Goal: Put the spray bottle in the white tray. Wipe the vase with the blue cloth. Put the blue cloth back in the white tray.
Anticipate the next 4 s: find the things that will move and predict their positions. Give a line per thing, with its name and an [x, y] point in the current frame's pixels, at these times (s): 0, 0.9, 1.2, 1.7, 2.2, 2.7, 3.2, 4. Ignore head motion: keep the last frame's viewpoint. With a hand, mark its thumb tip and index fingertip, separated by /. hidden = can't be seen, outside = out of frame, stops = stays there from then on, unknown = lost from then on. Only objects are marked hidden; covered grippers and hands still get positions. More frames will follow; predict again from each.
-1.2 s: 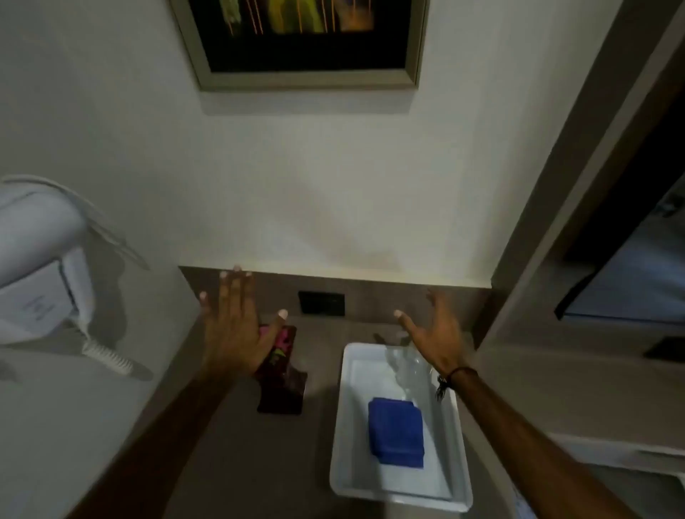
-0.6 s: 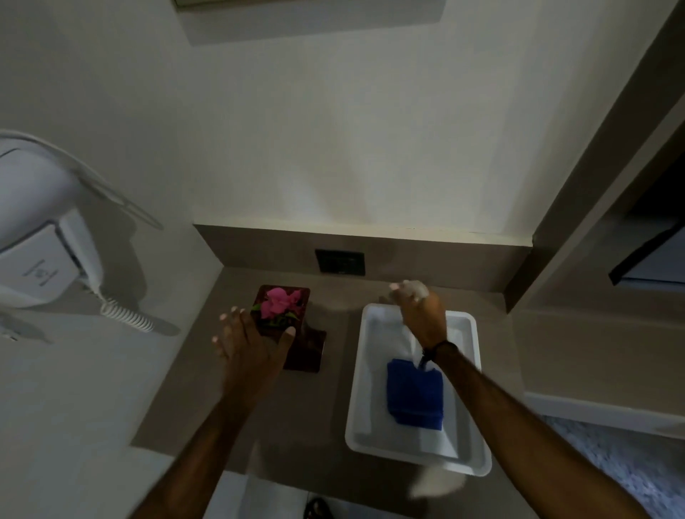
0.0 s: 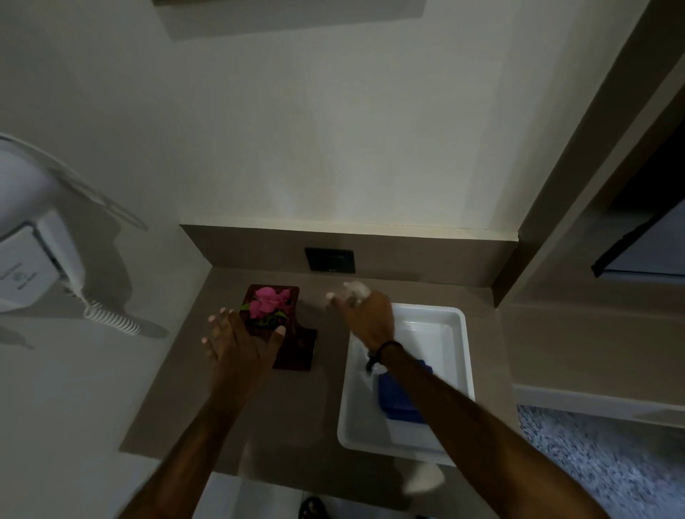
clear spray bottle: [359, 304] [413, 312] stops
blue cloth: [401, 394] [399, 389] [394, 386] [303, 322] [307, 323] [294, 340] [308, 327] [308, 322]
right hand: [334, 293]/[341, 302] [394, 387]/[428, 371] [386, 372]/[406, 373] [303, 322]/[303, 323] [311, 341]/[310, 338] [306, 345]/[300, 343] [309, 346]/[308, 340] [318, 320]/[314, 312]

